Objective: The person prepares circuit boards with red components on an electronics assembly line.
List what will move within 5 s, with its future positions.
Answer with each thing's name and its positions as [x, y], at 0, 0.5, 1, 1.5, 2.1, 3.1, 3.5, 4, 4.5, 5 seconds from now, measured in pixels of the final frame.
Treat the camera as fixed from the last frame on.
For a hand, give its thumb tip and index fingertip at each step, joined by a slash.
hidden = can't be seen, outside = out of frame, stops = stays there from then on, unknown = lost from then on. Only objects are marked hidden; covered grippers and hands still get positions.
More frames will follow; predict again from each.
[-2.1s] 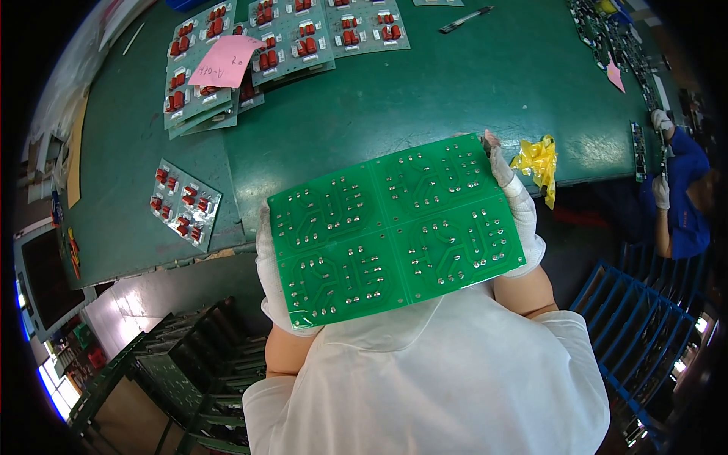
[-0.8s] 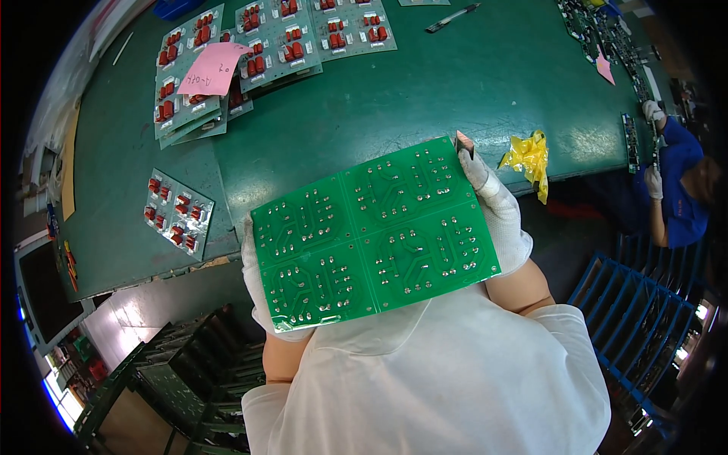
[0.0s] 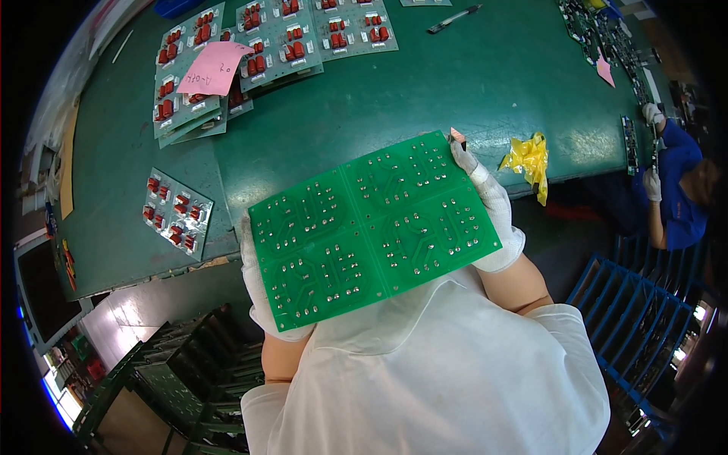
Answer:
green circuit board with red components: [366, 225] [367, 220] [365, 218] [364, 216] [362, 215] [360, 215] [368, 208] [372, 208] stops
small flat metal blade tool: [457, 141] [454, 140] [453, 139] [449, 136] [445, 133] [446, 132] hidden hidden hidden hidden
right hand: [465, 146]/[435, 142] [461, 140]/[434, 145] [458, 139]/[428, 146] [450, 146]/[432, 142] [446, 144]/[426, 149] [443, 140]/[422, 148] [448, 131]/[420, 134] [448, 130]/[417, 134] [447, 130]/[419, 140] [450, 134]/[424, 142]

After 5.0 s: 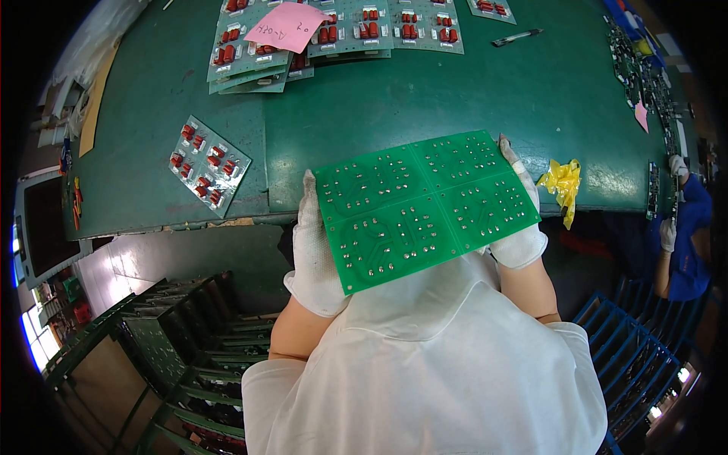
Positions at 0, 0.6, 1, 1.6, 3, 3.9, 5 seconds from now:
green circuit board with red components: [430, 196] [431, 193] [431, 192] [427, 193] [380, 206] [178, 173] [198, 162]
left hand: [306, 182]/[359, 169] [308, 181]/[369, 169] [307, 174]/[360, 166] [294, 170]/[355, 161] [251, 216]/[305, 181] [235, 185]/[200, 164] [267, 182]/[243, 162]
right hand: [504, 142]/[479, 144] [499, 142]/[476, 142] [499, 143]/[478, 142] [502, 141]/[481, 133] [472, 138]/[445, 136] [460, 126]/[430, 136] [440, 35]/[454, 30]

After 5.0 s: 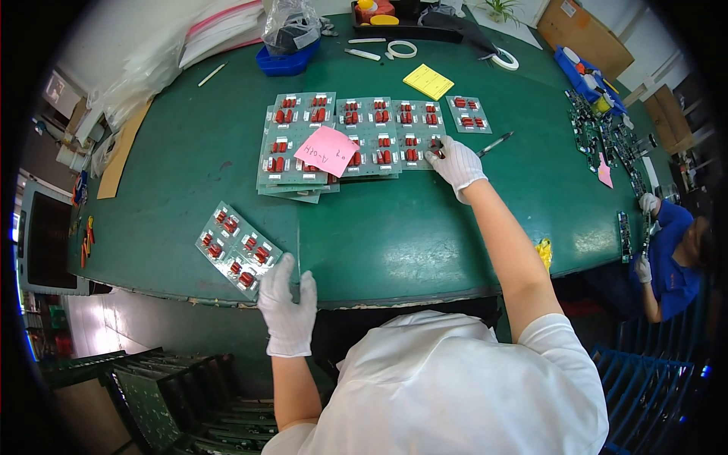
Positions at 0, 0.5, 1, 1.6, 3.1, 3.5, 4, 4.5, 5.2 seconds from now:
green circuit board with red components: [421, 132] [421, 134] [429, 144] [435, 262] [429, 261] [426, 260] [426, 259] stops
small flat metal blade tool: hidden hidden hidden [451, 300] [484, 272] [484, 272] [485, 271] [485, 268] [484, 265]
left hand: [304, 276]/[288, 257] [363, 293]/[360, 277] [387, 301]/[386, 287] [406, 301]/[418, 297] [398, 318]/[404, 307] [396, 320]/[402, 308] stops
right hand: [432, 154]/[442, 147] [434, 152]/[444, 152] [442, 179]/[449, 167] [456, 314]/[462, 289] [473, 271]/[455, 265] [471, 271]/[454, 264] [472, 270]/[457, 265] [473, 266]/[454, 261] [474, 263]/[457, 260]

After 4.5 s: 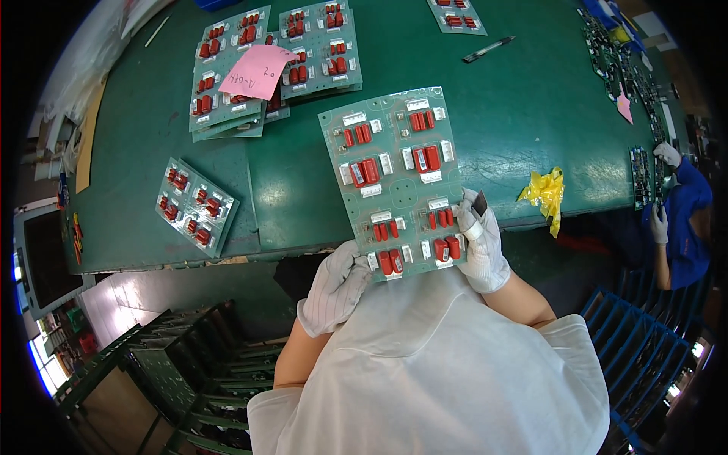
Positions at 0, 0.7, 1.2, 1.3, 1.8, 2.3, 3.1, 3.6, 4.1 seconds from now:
small flat metal blade tool: [479, 205] [478, 200] [478, 196] [477, 195] [477, 195] [475, 194] stops
left hand: [366, 270]/[373, 248] [364, 270]/[369, 250] [362, 264]/[369, 242] [364, 265]/[369, 242] [363, 263]/[370, 241] [363, 260]/[367, 239] [366, 257]/[368, 235] stops
right hand: [462, 202]/[439, 193] [464, 199]/[443, 192] [469, 190]/[438, 189] [467, 191]/[437, 192] [467, 191]/[436, 194] [460, 196]/[435, 195] [466, 188]/[430, 193] stops

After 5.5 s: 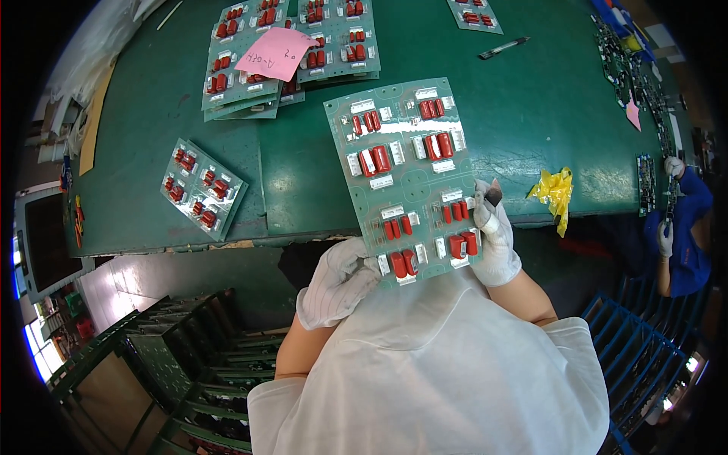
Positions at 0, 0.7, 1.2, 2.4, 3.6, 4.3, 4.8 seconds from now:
green circuit board with red components: [411, 183] [406, 184] [403, 185] [403, 185] [415, 188] [402, 206] [406, 206]
small flat metal blade tool: [493, 195] [487, 193] [474, 181] [473, 179] [501, 218] [459, 254] [461, 256]
left hand: [375, 274]/[385, 255] [373, 264]/[379, 249] [368, 255]/[369, 233] [370, 243]/[377, 229] [373, 269]/[385, 243] [377, 239]/[396, 219] [383, 250]/[399, 225]
right hand: [477, 204]/[469, 188] [477, 192]/[451, 177] [466, 183]/[441, 187] [470, 178]/[444, 186] [492, 219]/[454, 190] [433, 269]/[407, 241] [439, 273]/[409, 241]

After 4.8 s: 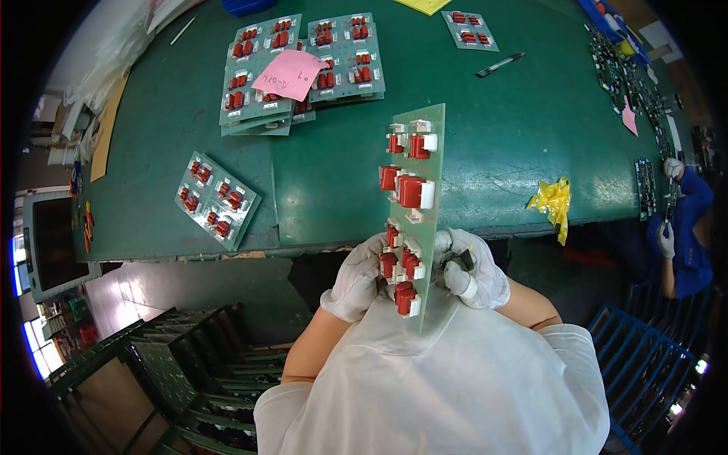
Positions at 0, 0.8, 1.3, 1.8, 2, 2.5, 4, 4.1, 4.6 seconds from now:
green circuit board with red components: [409, 216] [417, 211] [423, 204] [422, 191] [417, 185] [408, 190] [287, 233] [289, 233] [375, 194]
small flat metal blade tool: [462, 260] [480, 251] [488, 237] [497, 208] [494, 194] [486, 192] [433, 267] [434, 267] [501, 214]
left hand: [388, 258]/[404, 235] [390, 262]/[408, 246] [393, 267]/[412, 248] [391, 256]/[407, 242] [385, 250]/[399, 239] [385, 270]/[390, 245] [286, 212]/[340, 176] [289, 210]/[340, 174] [314, 177]/[350, 157]
right hand: [441, 276]/[413, 247] [464, 264]/[422, 230] [471, 249]/[437, 205] [491, 216]/[454, 189] [497, 198]/[451, 186] [483, 200]/[456, 189] [404, 282]/[384, 242] [407, 279]/[385, 243] [476, 237]/[436, 183]

